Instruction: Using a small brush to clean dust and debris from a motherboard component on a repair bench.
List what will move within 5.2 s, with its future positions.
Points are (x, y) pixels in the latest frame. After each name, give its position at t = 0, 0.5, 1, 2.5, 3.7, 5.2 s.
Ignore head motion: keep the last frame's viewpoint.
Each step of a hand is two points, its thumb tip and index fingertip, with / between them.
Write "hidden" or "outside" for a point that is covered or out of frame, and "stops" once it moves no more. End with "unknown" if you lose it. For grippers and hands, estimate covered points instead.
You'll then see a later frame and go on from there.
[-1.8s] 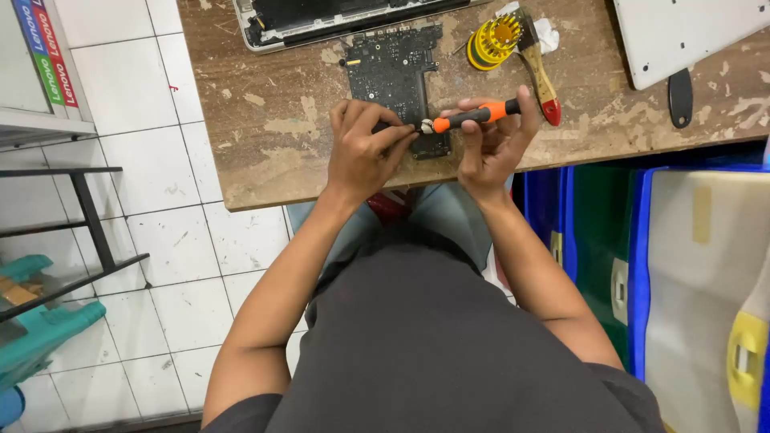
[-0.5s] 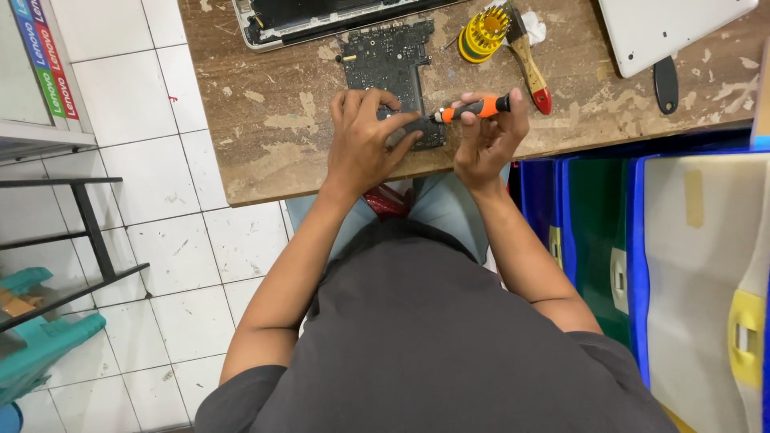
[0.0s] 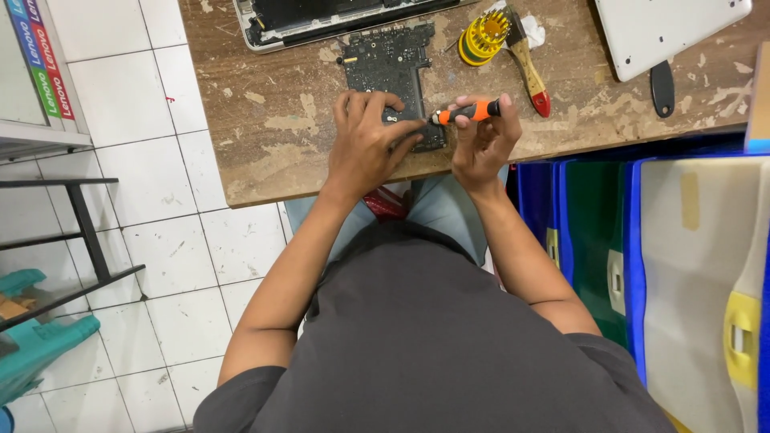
orange and black screwdriver: (464, 113) (453, 112) (448, 102) (445, 96) stops
left hand: (419, 132)/(417, 124) (416, 134)/(414, 123) (405, 117)/(411, 111) (450, 120)/(442, 101) (443, 118)/(431, 107) (442, 114)/(409, 94)
right hand: (465, 118)/(509, 93) (451, 119)/(481, 89) (431, 116)/(450, 88) (431, 108)/(449, 88) (434, 109)/(450, 96) (428, 112)/(451, 100)

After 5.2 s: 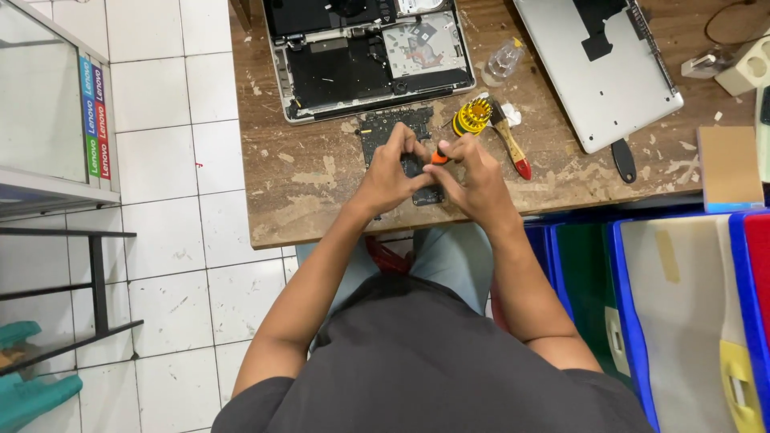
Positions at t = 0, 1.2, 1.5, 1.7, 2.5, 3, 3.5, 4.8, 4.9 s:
orange and black screwdriver: (439, 156) (441, 155) (440, 154) (442, 153) (441, 152) (447, 151) (433, 157) (467, 148) (475, 146)
left hand: (440, 171)/(413, 154) (443, 184)/(416, 158) (431, 177)/(420, 165) (436, 184)/(416, 161) (438, 171)/(415, 158) (445, 182)/(419, 159) (432, 183)/(415, 161) (441, 183)/(449, 184) (506, 226)/(521, 238)
right hand: (429, 169)/(447, 159) (427, 166)/(447, 155) (432, 168)/(445, 156) (429, 164)/(449, 154) (428, 168)/(445, 153) (432, 162)/(452, 146) (424, 168)/(434, 155) (451, 162)/(478, 139) (452, 160)/(485, 138)

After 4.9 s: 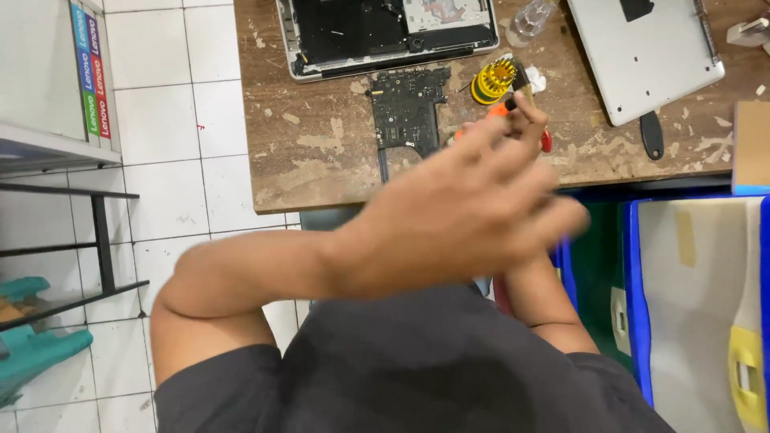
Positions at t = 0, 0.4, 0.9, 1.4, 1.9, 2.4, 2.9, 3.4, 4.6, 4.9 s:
black laptop motherboard: (408, 114) (408, 114) (408, 114) (408, 114) (408, 114) (420, 111) (388, 113) (389, 116) (378, 122) (378, 120)
orange and black screwdriver: (494, 113) (493, 125) (494, 124) (505, 130) (484, 128) (485, 129) (479, 122) stops
left hand: (530, 200)/(547, 214) (557, 318)/(522, 331) (484, 259)/(463, 277) (384, 134)/(365, 117) (380, 117)/(357, 99) (394, 113)/(384, 100) (348, 130)/(347, 115) (354, 134)/(352, 113) (346, 136)/(341, 115) (347, 138)/(342, 116)
right hand: (467, 129)/(507, 105) (488, 122)/(538, 102) (489, 120)/(542, 102) (484, 120)/(501, 121) (471, 118)/(483, 121) (468, 119)/(480, 123) (472, 115)/(488, 122) (425, 145)/(438, 131) (428, 167)/(423, 142) (429, 159)/(423, 152)

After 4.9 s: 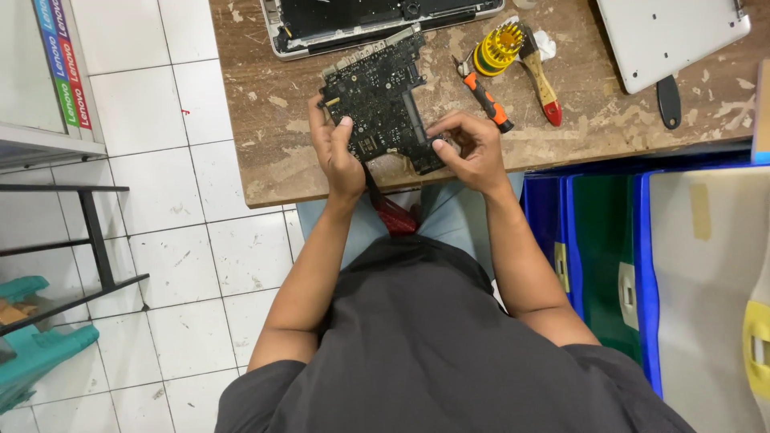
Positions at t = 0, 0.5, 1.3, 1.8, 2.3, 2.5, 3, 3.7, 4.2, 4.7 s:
black laptop motherboard: (379, 102) (378, 100) (380, 103) (380, 93) (373, 88) (362, 83) (359, 81) (374, 86) (380, 88) (380, 90)
left hand: (344, 122)/(337, 98) (347, 129)/(337, 100) (346, 126)/(339, 101) (385, 118)/(322, 87) (400, 127)/(319, 95) (390, 124)/(308, 100) (384, 136)/(308, 100) (396, 143)/(323, 98) (399, 147)/(328, 98) (399, 148)/(330, 98)
right hand: (434, 141)/(428, 133) (436, 134)/(430, 134) (433, 144)/(429, 136) (436, 132)/(432, 124) (429, 139)/(428, 108) (437, 134)/(430, 95) (445, 126)/(433, 108) (440, 123)/(440, 121) (442, 125)/(449, 127) (439, 127)/(450, 131)

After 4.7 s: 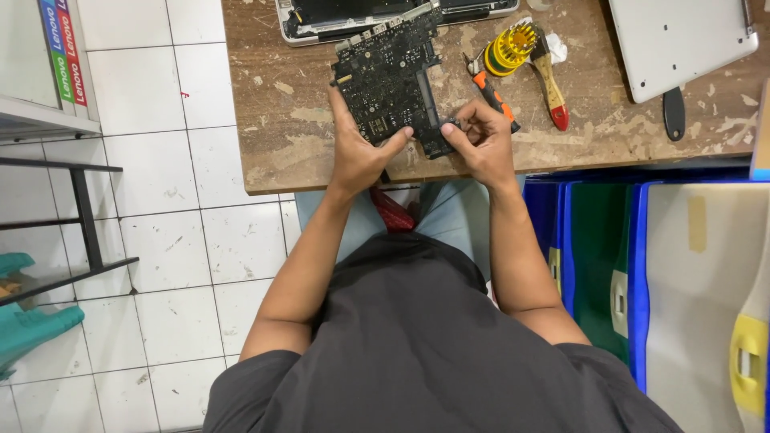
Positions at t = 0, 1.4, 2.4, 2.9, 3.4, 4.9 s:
black laptop motherboard: (389, 82) (440, 128) (441, 130) (442, 138) (443, 137) (437, 143)
left hand: (403, 143)/(336, 87) (385, 163)/(391, 97) (391, 155)/(391, 100) (411, 141)/(415, 94) (418, 139)/(423, 91) (418, 142)/(428, 100)
right hand: (445, 124)/(456, 128) (482, 118)/(474, 110) (486, 119)/(473, 107) (496, 114)/(477, 115) (497, 111)/(483, 119) (462, 105)/(465, 98)

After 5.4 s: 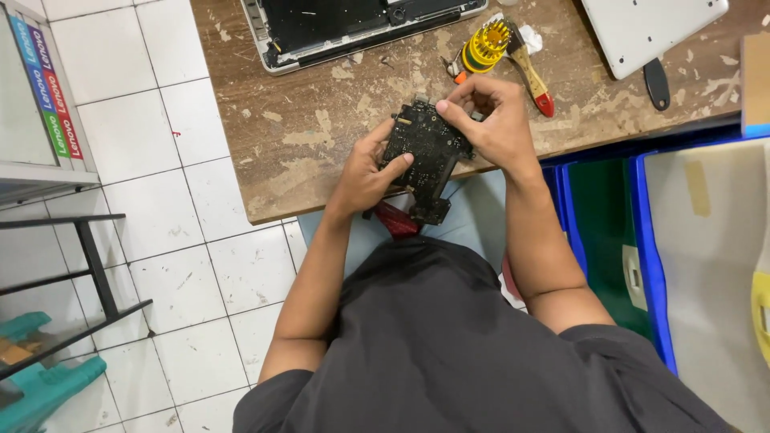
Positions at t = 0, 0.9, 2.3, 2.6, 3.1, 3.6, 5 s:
black laptop motherboard: (427, 152) (419, 134) (384, 107) (392, 120) (406, 116) (410, 116) (399, 113)
small wooden brush with red tip: (529, 70) (529, 70) (525, 86) (477, 93) (469, 83) (442, 94) (408, 30)
left hand: (415, 152)/(421, 120) (392, 130)/(397, 104) (374, 138)/(356, 106) (376, 134)/(364, 92) (384, 133)/(380, 89) (397, 133)/(392, 87) (388, 119)/(376, 85)
right hand: (438, 105)/(447, 109) (485, 83)/(465, 83) (536, 78)/(548, 73) (483, 91)/(491, 86) (462, 88)/(462, 78) (436, 99)/(439, 90) (389, 33)/(405, 27)

